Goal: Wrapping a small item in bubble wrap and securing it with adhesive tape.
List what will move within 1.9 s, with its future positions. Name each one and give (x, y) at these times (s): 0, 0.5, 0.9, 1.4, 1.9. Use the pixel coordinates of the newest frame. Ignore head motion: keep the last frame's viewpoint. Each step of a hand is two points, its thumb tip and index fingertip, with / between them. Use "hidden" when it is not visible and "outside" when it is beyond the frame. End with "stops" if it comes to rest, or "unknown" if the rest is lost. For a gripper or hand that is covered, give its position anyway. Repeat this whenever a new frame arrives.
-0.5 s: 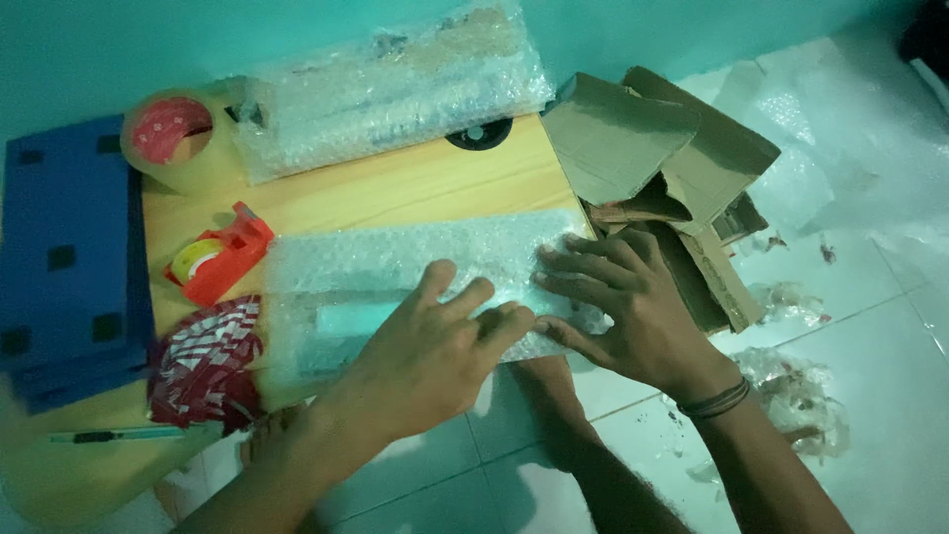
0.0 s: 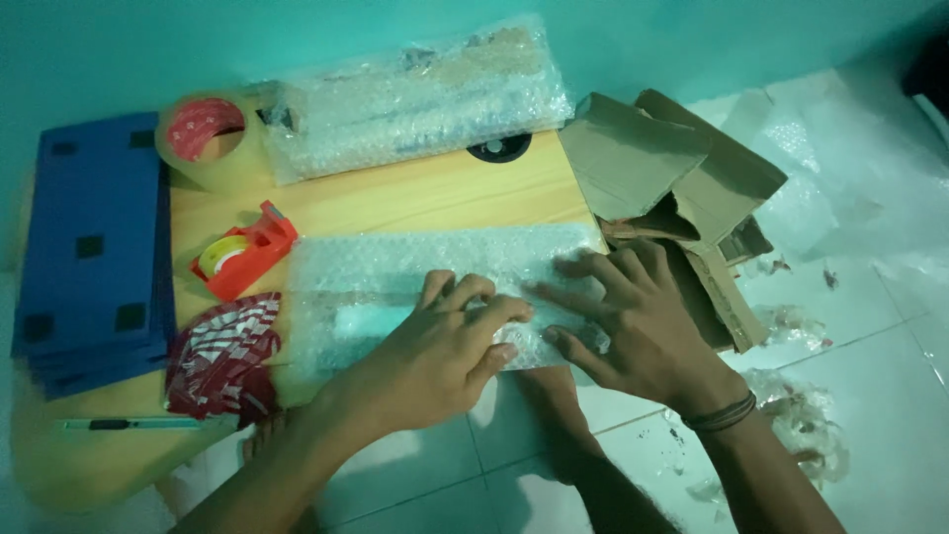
bubble-wrapped light blue item: (449, 300) (447, 297) (444, 295) (484, 298) (474, 299)
left hand: (505, 349)/(522, 318) (402, 377)/(386, 297) (373, 382)/(371, 306) (374, 418)/(341, 375) (425, 421)/(436, 372)
right hand: (560, 338)/(550, 291) (557, 338)/(541, 268) (553, 332)/(534, 262) (621, 341)/(667, 244) (527, 262)/(516, 198)

